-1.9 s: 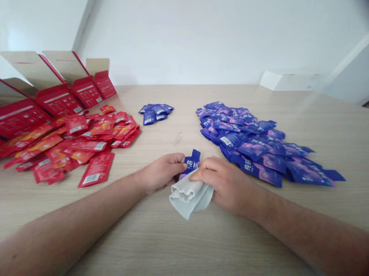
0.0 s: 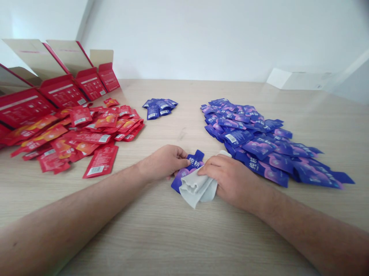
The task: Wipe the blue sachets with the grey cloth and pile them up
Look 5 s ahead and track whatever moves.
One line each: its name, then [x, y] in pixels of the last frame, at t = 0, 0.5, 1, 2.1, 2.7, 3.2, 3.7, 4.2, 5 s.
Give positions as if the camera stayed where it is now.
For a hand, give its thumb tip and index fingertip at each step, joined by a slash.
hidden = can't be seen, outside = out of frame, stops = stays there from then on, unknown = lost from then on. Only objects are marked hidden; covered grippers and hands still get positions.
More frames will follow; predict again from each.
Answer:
grey cloth: [198, 186] [191, 206] [199, 180] [202, 178] [199, 191] [200, 185] [196, 202] [198, 191] [198, 187]
blue sachet: [187, 172] [190, 174] [191, 172] [193, 180] [195, 170] [197, 167] [197, 167] [198, 165] [199, 163]
left hand: [193, 164]/[191, 169] [196, 165]/[192, 170] [197, 163]/[193, 166] [199, 165]/[196, 169] [203, 162]/[195, 165] [201, 159]/[195, 162] [201, 158]/[194, 161] stops
right hand: [207, 180]/[198, 177] [199, 195]/[191, 192] [206, 177]/[197, 172] [208, 176]/[198, 169] [205, 185]/[195, 183] [205, 182]/[195, 180] [200, 197]/[194, 195] [204, 187]/[196, 183] [205, 183]/[197, 179]

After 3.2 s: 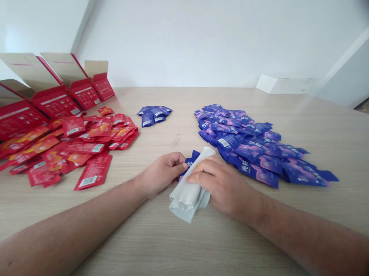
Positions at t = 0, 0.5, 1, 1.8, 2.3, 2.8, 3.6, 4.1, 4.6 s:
grey cloth: [190, 192] [187, 208] [188, 198] [189, 194] [185, 210] [187, 196] [195, 181] [196, 174] [197, 173]
blue sachet: [187, 174] [186, 174] [186, 172] [187, 171] [186, 173] [187, 171] [184, 163] [148, 117] [150, 115]
left hand: [192, 166]/[186, 169] [191, 165]/[185, 168] [190, 164]/[185, 168] [190, 164]/[185, 168] [191, 164]/[185, 168] [190, 163]/[184, 167] [184, 153]/[177, 157] [148, 109]/[146, 109] [152, 108]/[149, 108]
right hand: [195, 189]/[186, 187] [191, 204]/[185, 202] [194, 193]/[187, 190] [196, 190]/[187, 186] [193, 199]/[186, 196] [195, 190]/[186, 186] [201, 177]/[192, 170] [203, 169]/[195, 164] [205, 169]/[196, 163]

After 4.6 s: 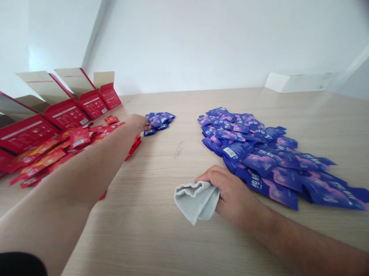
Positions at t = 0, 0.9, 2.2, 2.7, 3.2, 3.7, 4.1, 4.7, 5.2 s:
grey cloth: [197, 201] [206, 203] [208, 207] [200, 200] [179, 240] [191, 212] [187, 228] [189, 224] [188, 229]
blue sachet: hidden [210, 121] [190, 191] [183, 196] [182, 201] [180, 219] [179, 218] stops
left hand: [151, 118]/[149, 118] [210, 122]/[206, 124] [188, 210]/[183, 201] [181, 192]/[174, 198] [185, 201]/[178, 205] [185, 209]/[178, 214] stops
right hand: [206, 194]/[195, 188] [221, 196]/[209, 189] [192, 212]/[187, 194] [194, 206]/[187, 192] [189, 228]/[178, 223] [197, 213]/[184, 207] [196, 219]/[185, 213] [197, 217]/[187, 210] [195, 222]/[186, 217]

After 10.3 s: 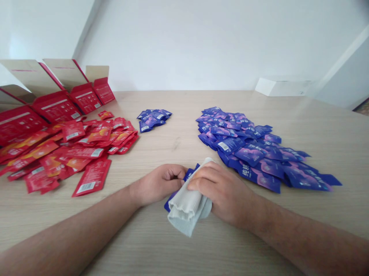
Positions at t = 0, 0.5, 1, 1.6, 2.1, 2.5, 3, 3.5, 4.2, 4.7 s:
grey cloth: [189, 204] [192, 195] [188, 207] [190, 199] [189, 205] [190, 199] [191, 198] [188, 206] [186, 211] [184, 220]
blue sachet: [181, 192] [182, 192] [181, 192] [181, 192] [182, 192] [181, 192] [180, 194] [180, 193] [181, 188] [182, 185]
left hand: [188, 185]/[182, 189] [188, 184]/[182, 189] [189, 184]/[183, 189] [189, 186]/[181, 189] [189, 184]/[182, 189] [188, 184]/[182, 188] [188, 185]/[181, 189] [188, 185]/[181, 188] [187, 183]/[181, 188] [188, 179]/[181, 182]
right hand: [198, 193]/[190, 188] [198, 189]/[192, 184] [198, 194]/[190, 190] [198, 191]/[191, 186] [198, 194]/[191, 189] [198, 191]/[191, 186] [198, 189]/[192, 185] [197, 194]/[190, 190] [194, 199]/[188, 196] [192, 206]/[185, 206]

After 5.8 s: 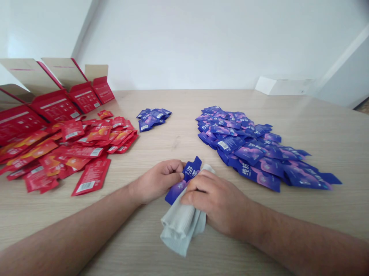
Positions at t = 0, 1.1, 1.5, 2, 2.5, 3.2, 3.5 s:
grey cloth: [183, 219] [183, 214] [185, 207] [188, 201] [183, 217] [186, 207] [187, 203]
right hand: [191, 204]/[185, 202] [193, 201]/[185, 199] [194, 197]/[186, 193] [195, 193]/[188, 188] [193, 201]/[185, 198] [195, 195]/[187, 192] [194, 195]/[187, 191]

